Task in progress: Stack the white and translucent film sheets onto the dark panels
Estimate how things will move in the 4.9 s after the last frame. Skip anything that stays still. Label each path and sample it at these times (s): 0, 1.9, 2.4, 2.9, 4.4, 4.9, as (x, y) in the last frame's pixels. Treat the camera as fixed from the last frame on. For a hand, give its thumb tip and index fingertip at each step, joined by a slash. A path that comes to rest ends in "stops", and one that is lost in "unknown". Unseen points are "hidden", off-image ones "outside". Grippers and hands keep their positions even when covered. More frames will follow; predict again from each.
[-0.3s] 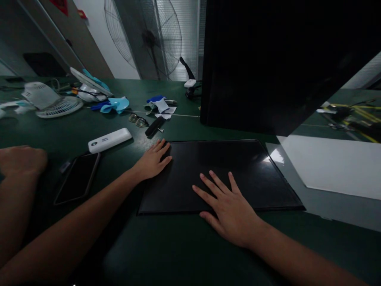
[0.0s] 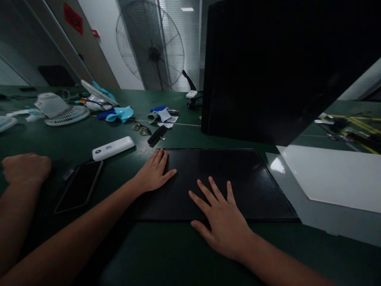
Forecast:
glossy translucent film sheet: hidden hidden hidden (261, 181) (215, 184) (214, 183)
left hand: (176, 170)/(167, 152) (165, 162)/(164, 151) (167, 165)/(164, 152) (169, 161)/(167, 152) (165, 168)/(172, 156) (165, 168)/(171, 157)

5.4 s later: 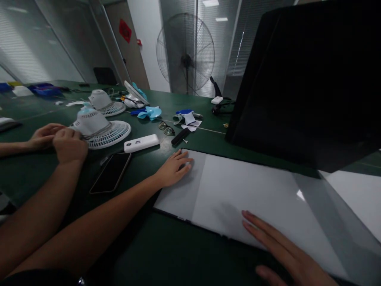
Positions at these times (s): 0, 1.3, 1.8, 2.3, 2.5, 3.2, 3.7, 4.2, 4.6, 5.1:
white film sheet: (360, 197) hidden hidden hidden (336, 234) (244, 211) (237, 200) (233, 195) stops
glossy translucent film sheet: (268, 207) (235, 198) (235, 198) (235, 198) (235, 198) (235, 198) hidden hidden hidden hidden
left hand: (191, 167)/(193, 161) (189, 171)/(193, 159) (190, 171)/(193, 159) (190, 168)/(191, 159) (190, 168)/(192, 159) (194, 171)/(191, 157) (184, 163)/(189, 158) (191, 166)/(189, 158) (192, 167)/(189, 158) (192, 163)/(191, 157)

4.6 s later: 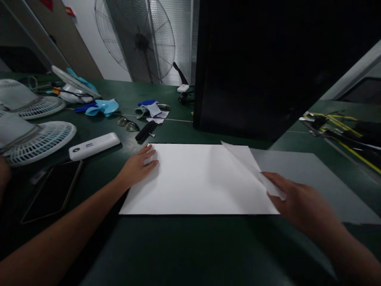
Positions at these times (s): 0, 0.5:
right hand: (269, 192)/(262, 176) (247, 191)/(245, 180)

